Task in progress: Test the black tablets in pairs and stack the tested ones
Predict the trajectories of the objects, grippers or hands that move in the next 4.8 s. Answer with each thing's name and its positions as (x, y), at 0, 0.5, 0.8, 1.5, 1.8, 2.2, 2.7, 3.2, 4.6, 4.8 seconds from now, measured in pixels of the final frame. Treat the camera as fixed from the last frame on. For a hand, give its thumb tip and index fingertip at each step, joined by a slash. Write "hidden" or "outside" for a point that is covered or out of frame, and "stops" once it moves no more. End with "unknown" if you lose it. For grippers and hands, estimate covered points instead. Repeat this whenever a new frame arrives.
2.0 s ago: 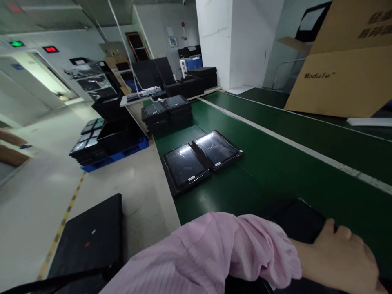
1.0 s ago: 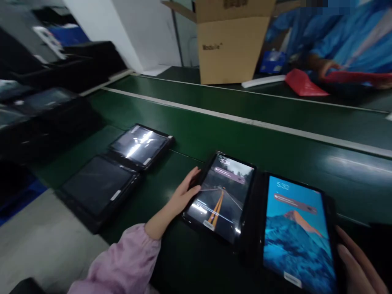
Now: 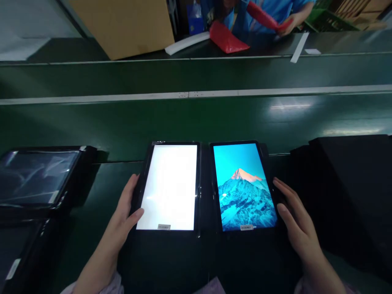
left hand: (143, 198)/(130, 172) (155, 211)/(139, 176) (158, 220)/(139, 175) (153, 205)/(129, 173) (152, 210)/(134, 175) (150, 214)/(132, 174) (148, 205)/(129, 172) (139, 198)/(133, 175) unknown
right hand: (278, 201)/(271, 181) (274, 216)/(259, 216) (273, 223)/(257, 227) (260, 215)/(248, 215) (246, 225)/(236, 225) (266, 221)/(249, 219) (290, 192)/(282, 185) (268, 167)/(257, 167) (240, 193)/(230, 191) (267, 177)/(254, 173)

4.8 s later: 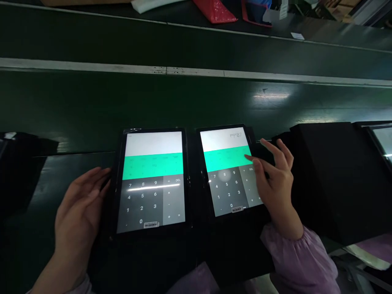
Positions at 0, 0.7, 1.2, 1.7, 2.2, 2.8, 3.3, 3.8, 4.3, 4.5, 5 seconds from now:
left hand: (105, 184)/(97, 172) (109, 174)/(105, 169) (117, 165)/(124, 153) (121, 167)/(126, 153) (131, 176)/(122, 146) (131, 175)/(122, 148) (126, 174)/(122, 150) (117, 149)/(119, 136) (132, 146)/(128, 131) (121, 153)/(118, 139) (115, 166)/(110, 146)
right hand: (251, 162)/(239, 158) (250, 159)/(239, 155) (185, 176)/(175, 167) (176, 171)/(168, 164) (152, 193)/(144, 184) (181, 168)/(174, 163) (176, 170)/(168, 164) (232, 148)/(224, 143) (264, 143)/(256, 148) (259, 146)/(251, 149) (213, 187)/(204, 187)

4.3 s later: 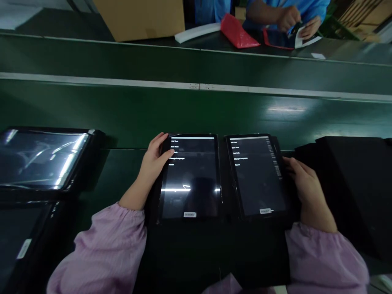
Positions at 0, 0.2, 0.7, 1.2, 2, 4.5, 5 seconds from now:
black tray with two tablets: (21, 195) (21, 195) (21, 195) (21, 195) (21, 195) (24, 167) hidden
left hand: (172, 148)/(169, 135) (164, 152)/(162, 141) (159, 163)/(158, 146) (156, 165)/(158, 146) (163, 149)/(164, 135) outside unknown
right hand: (290, 155)/(279, 159) (284, 157)/(273, 160) (244, 189)/(234, 188) (292, 166)/(281, 165) (271, 156)/(262, 154) (283, 153)/(278, 161) (286, 157)/(277, 163)

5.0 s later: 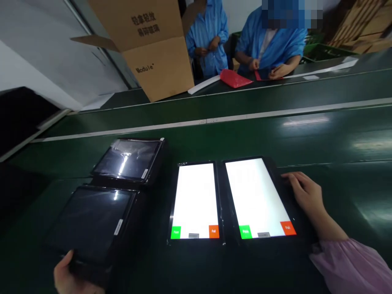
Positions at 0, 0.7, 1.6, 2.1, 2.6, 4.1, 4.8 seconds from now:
black tray with two tablets: hidden (224, 211) (225, 211) (227, 206) (226, 200) stops
right hand: (283, 170)/(281, 178) (277, 194)/(282, 174) (290, 189)/(282, 172) (297, 224)/(292, 193) (303, 234)/(283, 217) (280, 230)/(264, 221) (267, 237)/(250, 227)

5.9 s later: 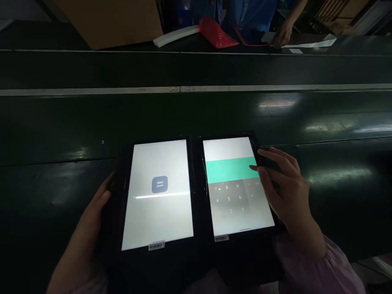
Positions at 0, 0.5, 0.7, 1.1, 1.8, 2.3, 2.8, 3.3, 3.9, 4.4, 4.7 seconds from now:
right hand: (260, 168)/(248, 168) (256, 170)/(246, 168) (255, 172)/(244, 168) (244, 186)/(232, 190) (260, 172)/(249, 170) (257, 173)/(244, 168) (260, 178)/(244, 167) (176, 190)/(169, 177) (177, 186)/(169, 176) (152, 209)/(142, 203) (180, 184)/(175, 176)

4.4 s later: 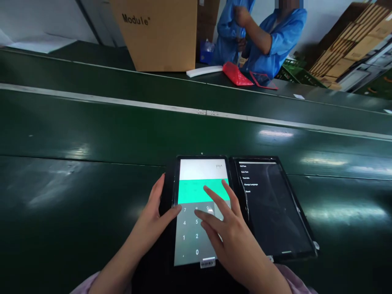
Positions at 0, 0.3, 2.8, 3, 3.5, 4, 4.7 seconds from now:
left hand: (180, 198)/(164, 173) (177, 199)/(163, 175) (178, 180)/(175, 158) (187, 181)/(175, 159) unknown
right hand: (208, 217)/(194, 211) (231, 198)/(220, 190) (290, 218)/(276, 216) (290, 210)/(277, 201) (271, 184)/(259, 174) (280, 193)/(262, 187) (294, 194)/(276, 187)

